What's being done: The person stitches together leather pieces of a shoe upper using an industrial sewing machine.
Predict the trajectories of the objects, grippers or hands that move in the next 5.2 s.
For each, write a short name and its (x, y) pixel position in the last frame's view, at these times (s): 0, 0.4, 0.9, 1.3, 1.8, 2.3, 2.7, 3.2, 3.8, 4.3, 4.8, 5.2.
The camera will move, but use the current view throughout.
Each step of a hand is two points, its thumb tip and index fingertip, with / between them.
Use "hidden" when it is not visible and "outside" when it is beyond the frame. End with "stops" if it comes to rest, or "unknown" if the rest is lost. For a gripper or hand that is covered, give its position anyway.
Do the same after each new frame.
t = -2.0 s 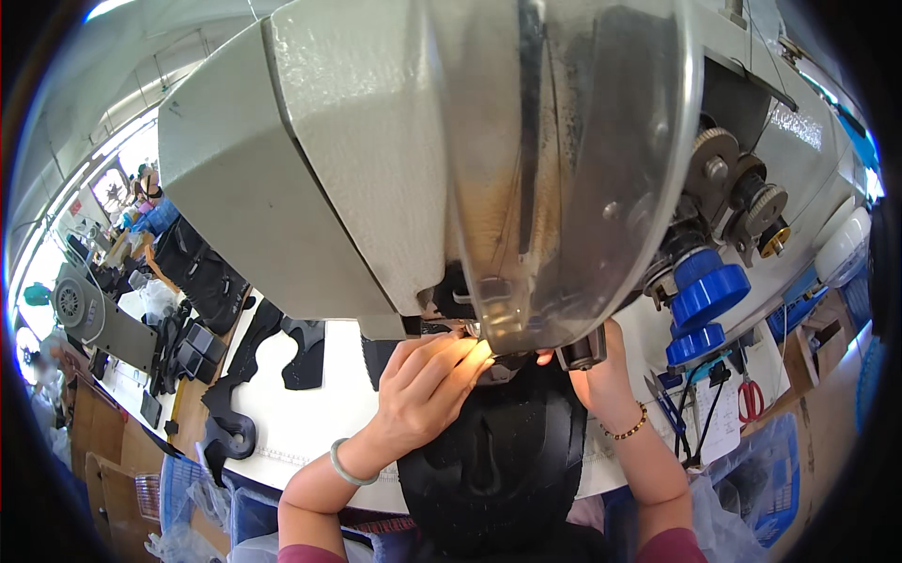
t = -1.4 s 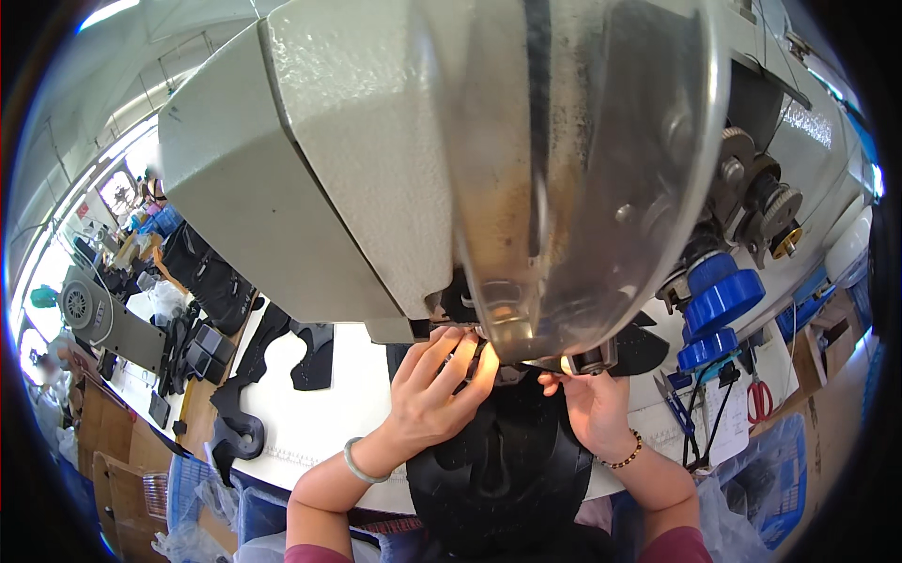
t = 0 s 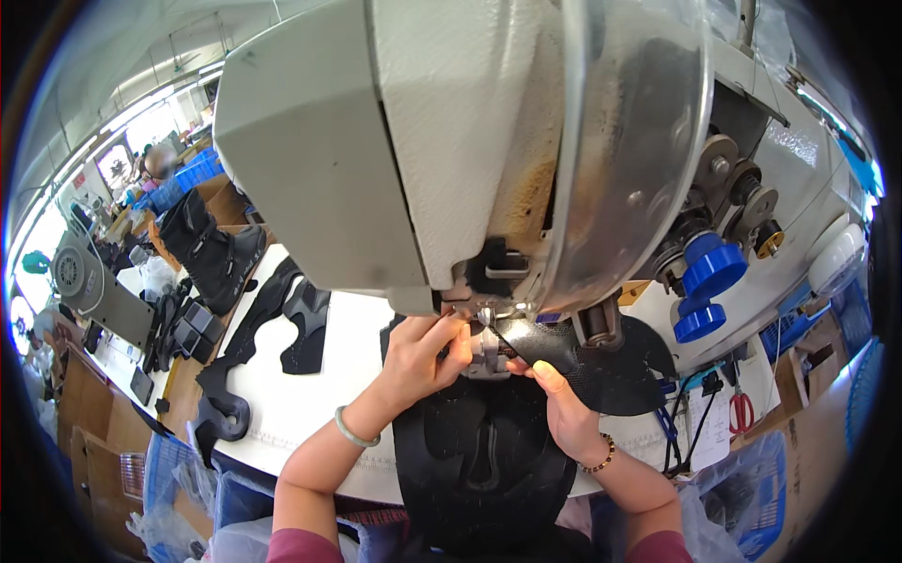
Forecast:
black leather and mesh shoe upper: (575, 358) (549, 322) (270, 195) (295, 299) (304, 314) stops
black leather and mesh shoe upper: (483, 448) (483, 448) (483, 448) (475, 451) (454, 434) (513, 436) (521, 421) (528, 426) (530, 425) (524, 422) (519, 410) (515, 409)
left hand: (459, 333)/(462, 318) (439, 236)/(435, 214) (260, 230)/(260, 232) (291, 308)/(282, 307) (377, 415)/(411, 425) (454, 408)/(499, 383) (472, 394)/(510, 372) (472, 383)/(511, 369) (482, 425)/(509, 414) (480, 390)/(503, 379) (462, 372)/(492, 351) (471, 409)/(491, 372)
right hand: (542, 368)/(514, 371) (574, 335)/(557, 349) (510, 402)/(520, 380) (459, 456)/(495, 389) (449, 397)/(468, 408) (547, 340)/(538, 351) (559, 337)/(547, 336) (584, 343)/(576, 338) (564, 360)/(534, 347) (550, 346)/(552, 327) (554, 339)/(558, 321) (559, 352)/(564, 335)

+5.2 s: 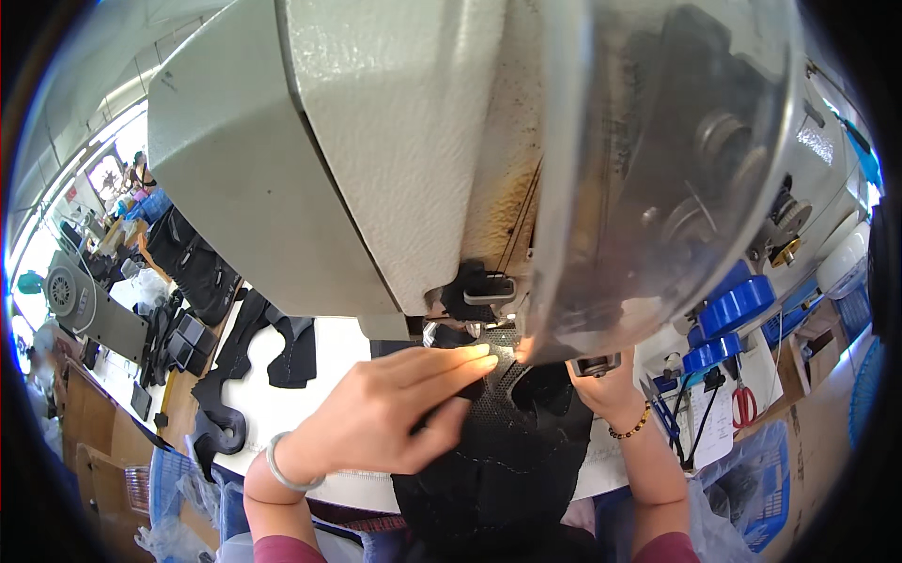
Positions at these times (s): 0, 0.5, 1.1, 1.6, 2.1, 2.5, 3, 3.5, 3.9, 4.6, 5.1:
black leather and mesh shoe upper: (510, 419) (511, 424) (498, 386) (490, 387) (495, 388) (521, 363) (492, 362) (500, 371) (493, 372) (504, 370) (506, 368)
left hand: (463, 425)/(482, 387) (484, 409)/(461, 390) (449, 392)/(461, 348) (445, 352)/(448, 331) (448, 350)/(452, 331) (451, 369)/(440, 334) (453, 397)/(477, 348) (451, 401)/(482, 352) (444, 389)/(472, 349) (468, 395)/(488, 369) (461, 378)/(476, 356)
right hand: (554, 355)/(559, 338) (552, 356)/(550, 333) (549, 386)/(524, 369) (529, 386)/(520, 372) (527, 383)/(522, 371) (488, 431)/(493, 372) (552, 360)/(522, 331) (556, 375)/(527, 343) (544, 357)/(523, 337) (571, 362)/(531, 342) (560, 364)/(538, 339)

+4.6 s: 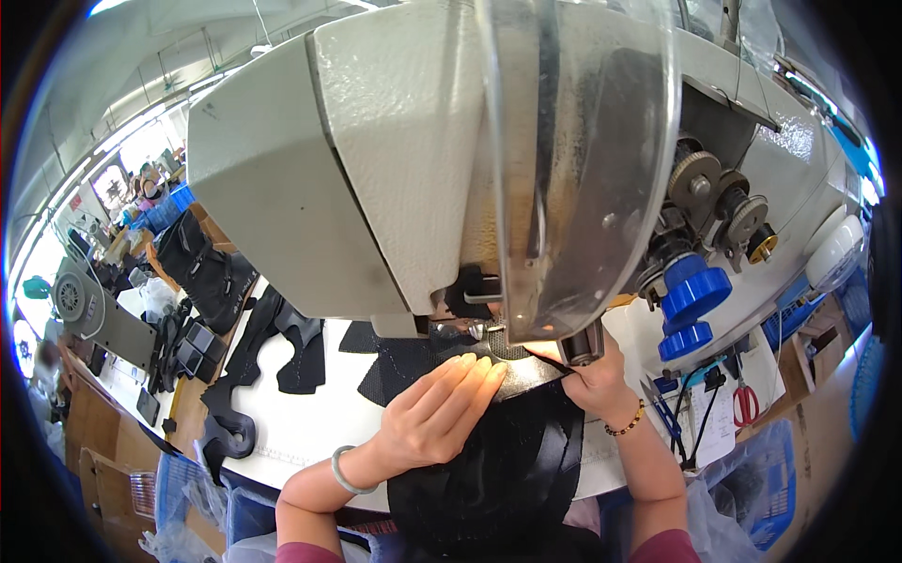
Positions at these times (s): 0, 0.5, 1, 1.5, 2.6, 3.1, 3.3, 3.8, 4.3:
black leather and mesh shoe upper: (507, 369) (509, 366) (513, 378) (526, 395) (500, 397) (500, 407) (511, 416) (514, 407) (484, 420)
left hand: (473, 392)/(492, 367) (466, 376)/(480, 354) (475, 382)/(497, 351) (475, 373)/(493, 354) (451, 367)/(476, 356) (441, 371)/(469, 345) (444, 368)/(469, 343) (455, 373)/(459, 335) (342, 343)/(344, 327)
right hand: (572, 361)/(533, 342) (561, 363)/(539, 339) (545, 407)/(543, 364) (532, 373)/(526, 344) (500, 403)/(489, 387) (537, 373)/(521, 379) (600, 288)/(585, 285) (643, 265)/(652, 254) (513, 544)/(484, 562)

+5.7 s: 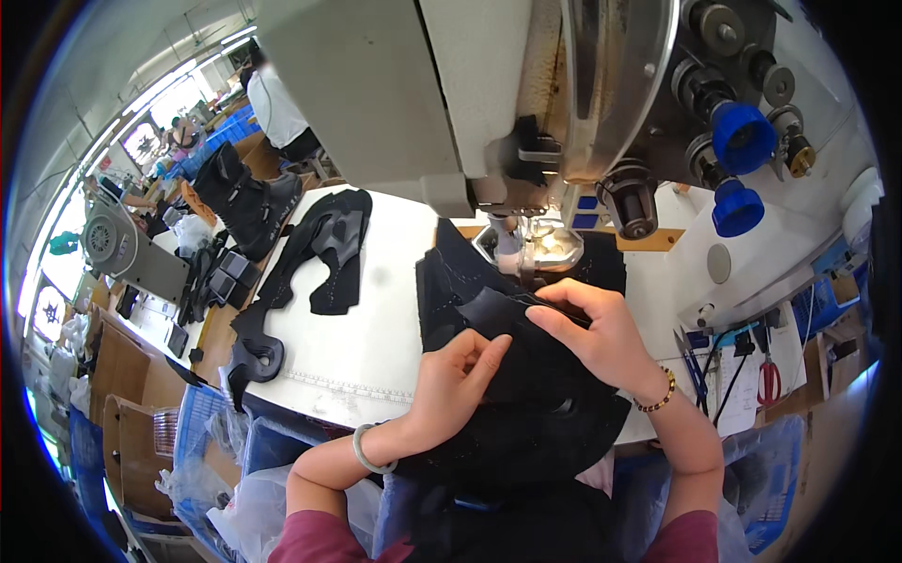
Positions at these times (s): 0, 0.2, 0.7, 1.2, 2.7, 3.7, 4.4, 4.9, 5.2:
black leather and mesh shoe upper: (521, 366) (520, 352) (543, 335) (569, 319) (571, 304) (555, 302) (553, 307) (554, 309) (546, 300)
left hand: (502, 348)/(489, 349) (494, 344)/(480, 305) (511, 312)/(508, 279) (497, 308)/(478, 285) (499, 301)/(462, 237) (518, 280)/(511, 266) (515, 284)/(517, 267) (523, 276)/(518, 255) (499, 271)/(494, 255)
right hand: (534, 320)/(537, 303) (552, 333)/(551, 312) (592, 363)/(605, 365) (580, 349)/(584, 348) (562, 350)/(556, 326) (583, 311)/(584, 297) (581, 295)/(587, 285) (589, 298)/(588, 265) (578, 296)/(580, 280)

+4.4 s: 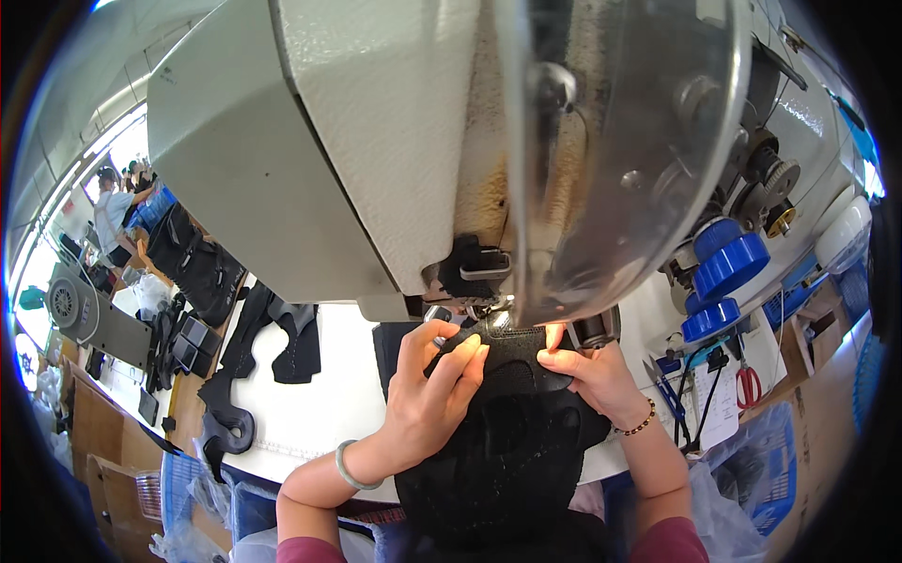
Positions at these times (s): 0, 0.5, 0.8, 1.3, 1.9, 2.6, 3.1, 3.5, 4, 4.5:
black leather and mesh shoe upper: (514, 373) (516, 374) (507, 367) (525, 391) (510, 415) (546, 421) (520, 403) (522, 406) (508, 409) (501, 414)
left hand: (473, 354)/(473, 340) (480, 345)/(473, 328) (455, 343)/(448, 330) (454, 387)/(486, 349) (366, 368)/(367, 336) (523, 423)/(523, 434) (540, 447)/(525, 427) (544, 437)/(521, 444) (546, 435)/(537, 436) (446, 376)/(445, 400)
right hand: (542, 357)/(548, 344) (551, 356)/(546, 322) (540, 357)/(540, 340) (519, 445)/(511, 410) (584, 403)/(597, 362) (596, 375)/(596, 347) (566, 406)/(565, 386) (561, 407)/(571, 393) (559, 403)/(546, 378) (565, 409)/(550, 381)

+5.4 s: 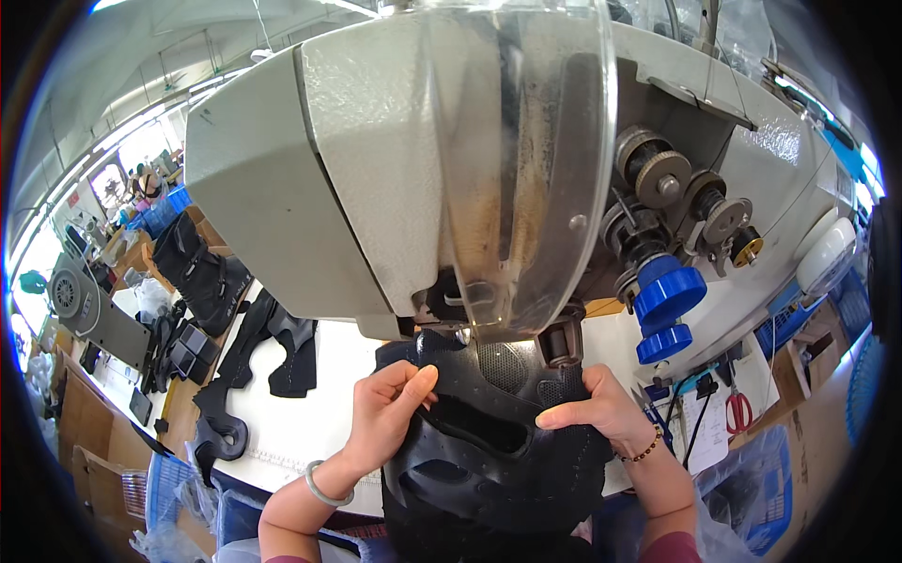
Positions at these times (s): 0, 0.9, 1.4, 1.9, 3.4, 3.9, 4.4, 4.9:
black leather and mesh shoe upper: (486, 419) (483, 409) (490, 404) (482, 395) (485, 386) (480, 390) (479, 393) (493, 384)
left hand: (430, 373)/(431, 399) (447, 371)/(427, 369) (450, 424)/(466, 380) (443, 396)/(457, 363) (439, 394)/(456, 352) (423, 391)/(449, 366) (419, 407)/(450, 367) (435, 396)/(454, 359)
right hand: (540, 423)/(529, 395) (514, 402)/(512, 364) (476, 403)/(471, 393) (466, 378)/(465, 388) (498, 388)/(484, 411) (517, 374)/(510, 374) (448, 437)/(434, 448) (482, 413)/(466, 421)

